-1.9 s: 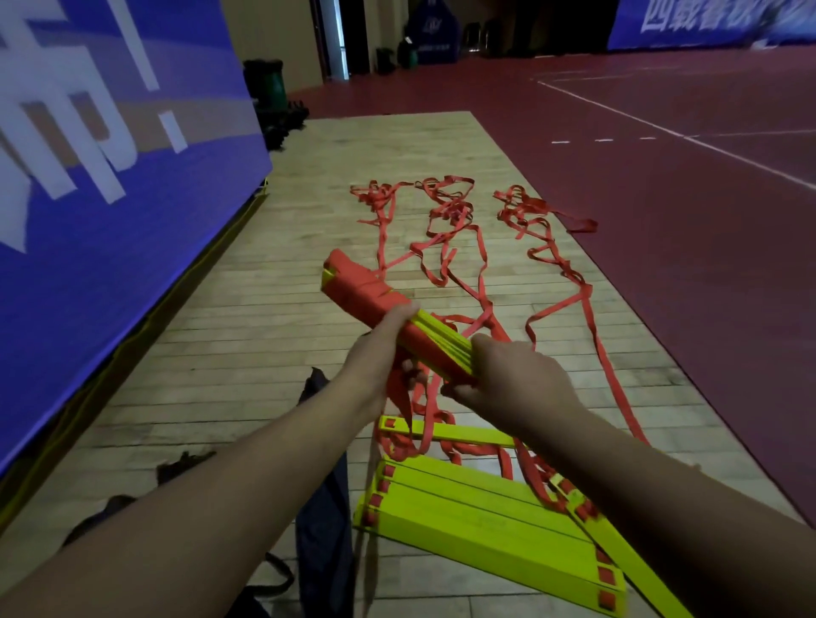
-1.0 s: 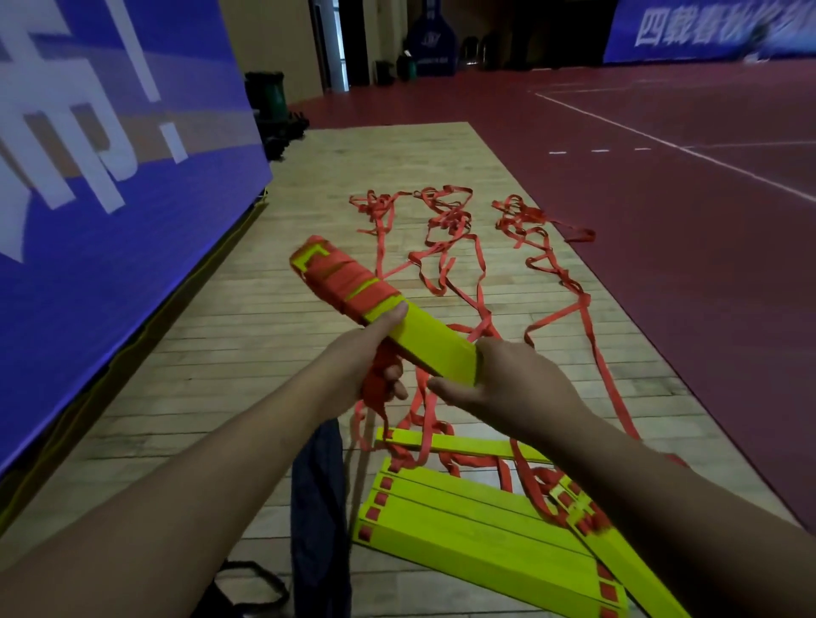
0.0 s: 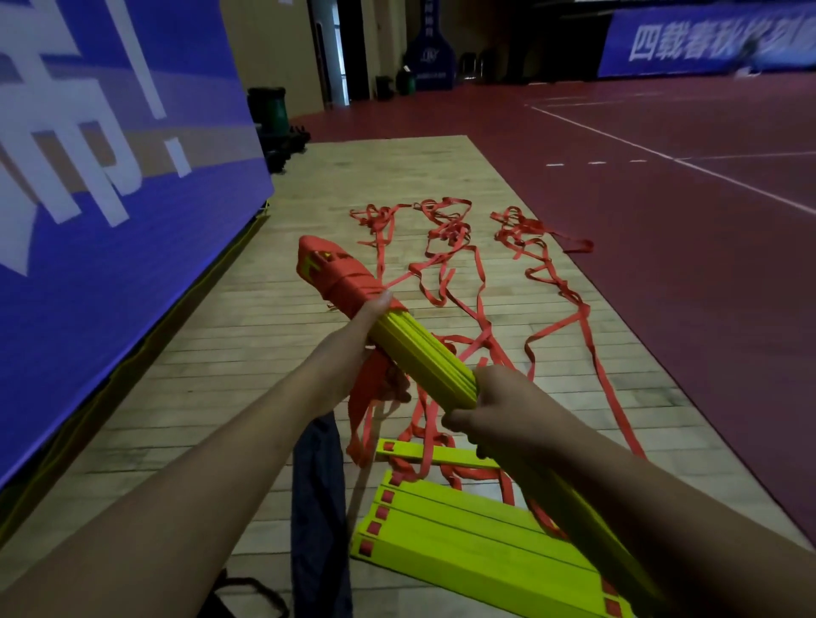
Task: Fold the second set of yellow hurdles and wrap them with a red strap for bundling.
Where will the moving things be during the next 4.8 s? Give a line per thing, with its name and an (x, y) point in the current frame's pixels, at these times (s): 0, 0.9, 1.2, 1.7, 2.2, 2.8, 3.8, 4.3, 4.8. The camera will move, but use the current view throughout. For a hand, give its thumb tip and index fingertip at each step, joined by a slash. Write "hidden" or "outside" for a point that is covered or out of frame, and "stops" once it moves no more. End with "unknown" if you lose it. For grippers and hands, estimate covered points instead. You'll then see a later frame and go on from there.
bundle of yellow hurdle slats: (440, 370) (430, 363) (427, 384) (440, 369) (413, 368) (428, 382) (420, 357) (404, 370) (424, 334)
red wrapping strap: (351, 283) (357, 263) (345, 297) (360, 272) (350, 251) (351, 287) (358, 248) (323, 262) (351, 239)
left hand: (398, 296)/(409, 345) (398, 295)/(408, 319) (396, 309)/(402, 349) (414, 310)/(409, 371) (397, 293)/(412, 314) (426, 331)/(416, 369) (385, 295)/(402, 335) (374, 295)/(386, 321) (386, 292)/(419, 336)
right hand: (447, 418)/(456, 405) (425, 389)/(428, 410) (421, 438)/(434, 397) (447, 418)/(459, 410) (405, 425)/(397, 435) (429, 418)/(445, 403) (403, 396)/(420, 399) (402, 424)/(419, 375) (438, 364)/(438, 386)

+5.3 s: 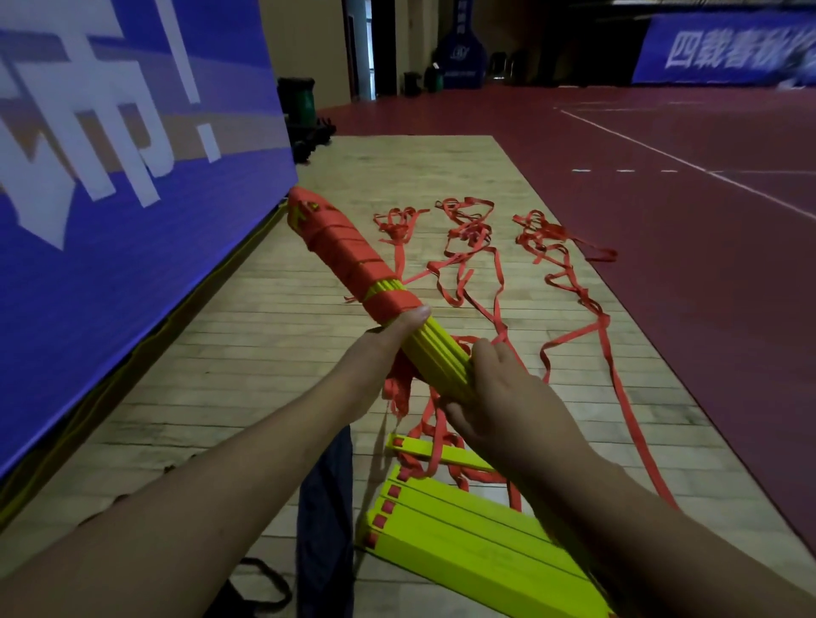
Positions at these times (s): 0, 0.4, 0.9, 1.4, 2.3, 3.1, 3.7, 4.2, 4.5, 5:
bundle of yellow hurdle slats: (433, 350) (416, 339) (457, 352) (437, 360) (432, 351) (445, 338) (421, 347) (430, 352) (425, 332) (459, 327)
red wrapping strap: (353, 257) (364, 223) (401, 260) (364, 273) (353, 265) (391, 244) (371, 241) (364, 270) (379, 233) (423, 237)
left hand: (441, 310)/(432, 328) (419, 298)/(429, 310) (454, 321)/(442, 362) (420, 301)/(420, 338) (445, 317)/(437, 357) (425, 291)/(439, 338) (411, 285)/(425, 313) (441, 324)/(434, 351) (419, 304)/(440, 315) (442, 310)/(438, 371)
right hand: (437, 394)/(459, 361) (411, 402)/(413, 412) (443, 419)/(468, 414) (445, 412)/(464, 375) (443, 405)/(477, 370) (432, 392)/(464, 404) (419, 429)/(424, 419) (444, 411)/(463, 381) (431, 397)/(426, 412) (445, 391)/(463, 384)

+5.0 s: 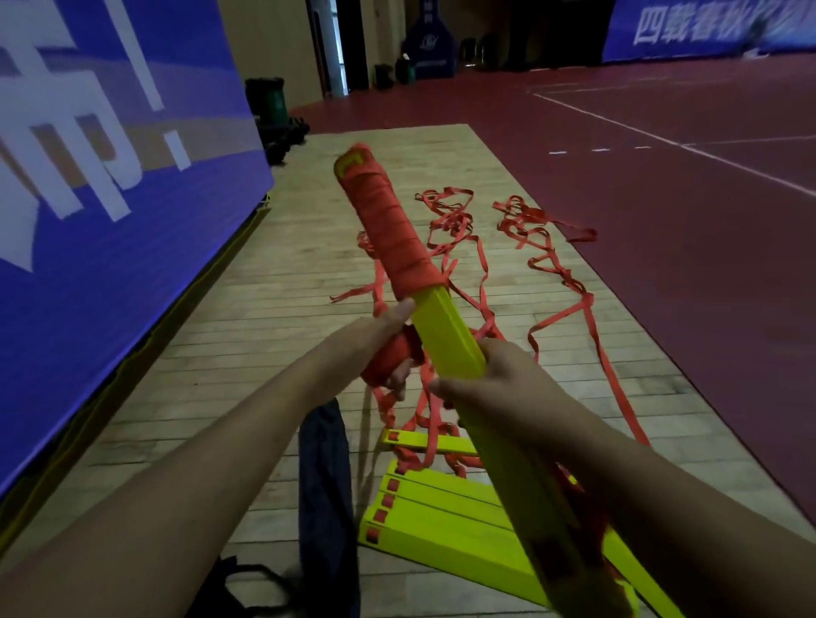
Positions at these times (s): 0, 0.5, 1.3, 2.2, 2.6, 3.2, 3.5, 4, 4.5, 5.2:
bundle of yellow hurdle slats: (436, 316) (385, 323) (415, 319) (406, 337) (476, 256) (440, 305) (415, 319) (389, 319) (402, 326) (388, 318)
red wrapping strap: (393, 229) (333, 222) (341, 231) (340, 258) (424, 162) (375, 224) (333, 259) (337, 226) (349, 250) (330, 219)
left hand: (416, 300)/(420, 362) (400, 300)/(407, 315) (435, 305)/(431, 333) (410, 307)/(416, 319) (398, 324)/(410, 338) (431, 339)/(442, 350) (444, 321)/(441, 350) (415, 342)/(427, 341) (409, 319)/(432, 324) (413, 323)/(413, 326)
right hand: (426, 381)/(444, 372) (403, 392)/(414, 392) (427, 394)/(459, 351) (409, 392)/(442, 409) (467, 317)/(497, 331) (434, 372)/(487, 347) (447, 376)/(467, 337) (428, 381)/(427, 396) (409, 388)/(417, 395) (409, 378)/(416, 388)

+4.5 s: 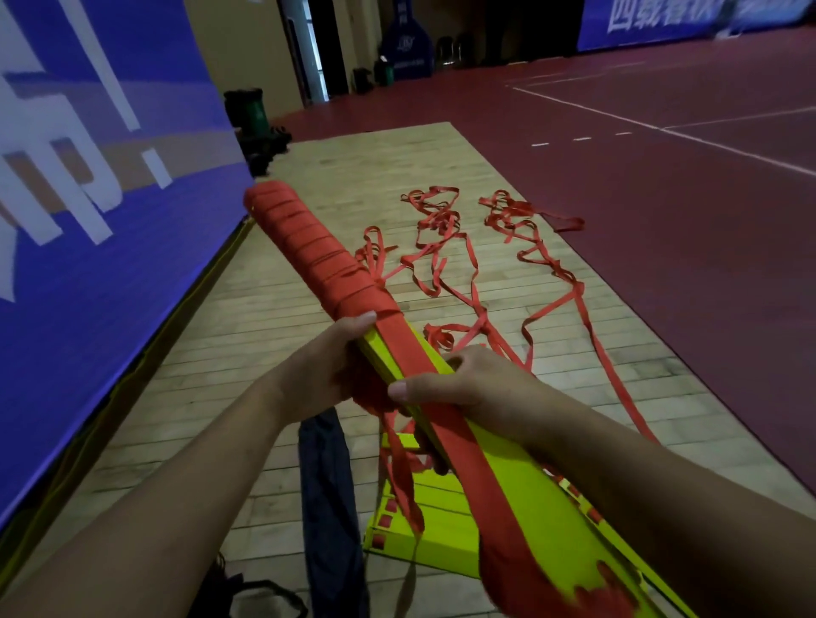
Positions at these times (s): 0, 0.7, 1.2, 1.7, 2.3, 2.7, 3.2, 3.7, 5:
bundle of yellow hurdle slats: (383, 331) (368, 325) (384, 300) (363, 312) (350, 288) (354, 293) (362, 303) (350, 297) (336, 308)
red wrapping strap: (323, 259) (301, 229) (317, 222) (280, 242) (286, 209) (291, 232) (310, 228) (296, 238) (284, 251)
left hand: (386, 325)/(415, 327) (392, 328)/(395, 330) (378, 308)/(413, 338) (401, 315)/(393, 358) (374, 298)/(403, 305) (394, 306)/(399, 325) (390, 305)/(405, 319) (411, 341)/(401, 346) (364, 333)/(375, 332)
right hand: (391, 395)/(403, 400) (392, 384)/(403, 392) (391, 376)/(416, 385) (406, 377)/(430, 353) (374, 390)/(399, 388) (392, 361)/(428, 363) (390, 396)/(396, 395) (387, 397)/(417, 358) (390, 390)/(399, 415)

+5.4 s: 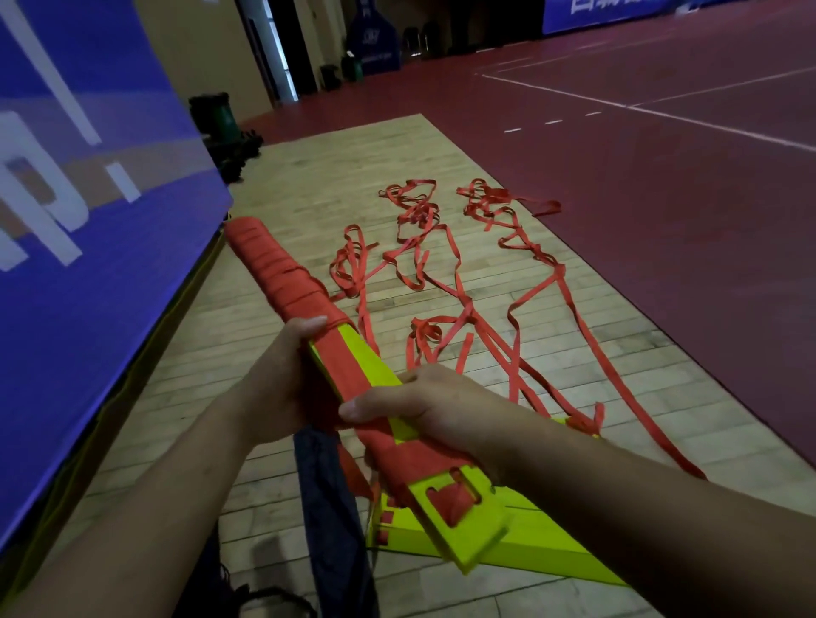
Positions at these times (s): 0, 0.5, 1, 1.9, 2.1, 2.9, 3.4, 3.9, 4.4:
bundle of yellow hurdle slats: (331, 338) (318, 316) (312, 315) (305, 316) (313, 314) (279, 273) (338, 284) (282, 267) (323, 273)
red wrapping strap: (287, 280) (262, 271) (268, 260) (253, 261) (265, 259) (224, 215) (306, 239) (225, 212) (281, 234)
left hand: (343, 322)/(378, 356) (361, 325)/(359, 339) (320, 315)/(354, 305) (341, 355)/(364, 339) (328, 322)/(367, 321) (348, 339)/(361, 339) (386, 309)/(390, 329) (359, 321)/(365, 328) (352, 273)/(386, 304)
right hand: (342, 424)/(357, 429) (380, 394)/(402, 363) (341, 413)/(349, 419) (359, 436)/(365, 451) (338, 416)/(367, 420) (361, 385)/(367, 409) (370, 389)/(399, 380) (354, 402)/(377, 395) (384, 386)/(411, 386)

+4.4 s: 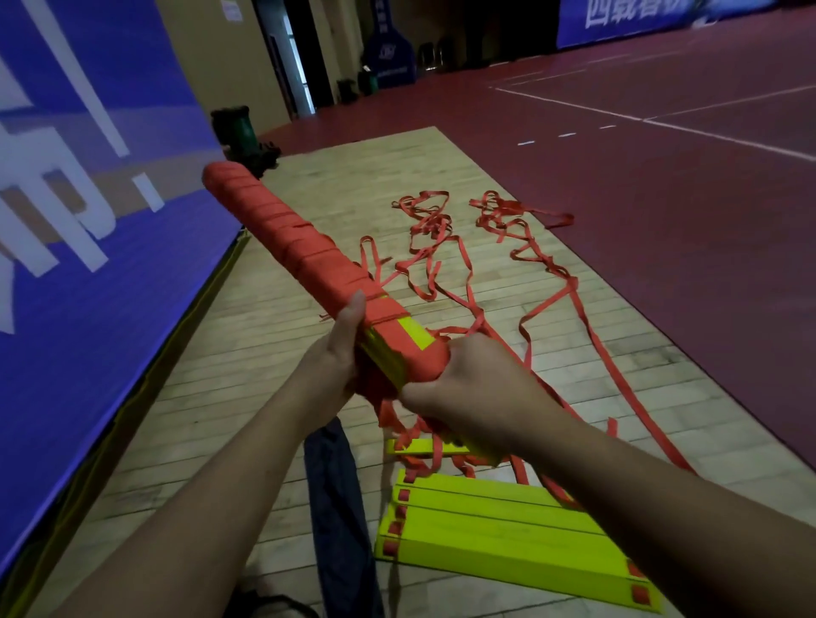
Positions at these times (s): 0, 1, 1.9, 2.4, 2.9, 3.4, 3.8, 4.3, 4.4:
bundle of yellow hurdle slats: (342, 287) (349, 260) (366, 353) (354, 300) (466, 397) (510, 359) (497, 331) (490, 310) (483, 308)
red wrapping strap: (303, 248) (322, 212) (352, 328) (345, 269) (470, 379) (521, 318) (503, 305) (491, 270) (482, 267)
left hand: (370, 287)/(401, 317) (389, 323)/(399, 355) (389, 362)/(408, 397) (395, 353)/(401, 359) (482, 449)/(496, 449) (531, 480)/(487, 482) (502, 444)/(523, 465) (517, 459)/(502, 482) (541, 479)/(520, 475)
right hand: (398, 396)/(424, 397) (390, 391)/(411, 399) (377, 423)/(390, 428) (367, 364)/(396, 400) (451, 330)/(431, 352) (481, 315)/(494, 324) (514, 256)/(465, 291) (462, 277)/(468, 299) (460, 280)/(456, 298)

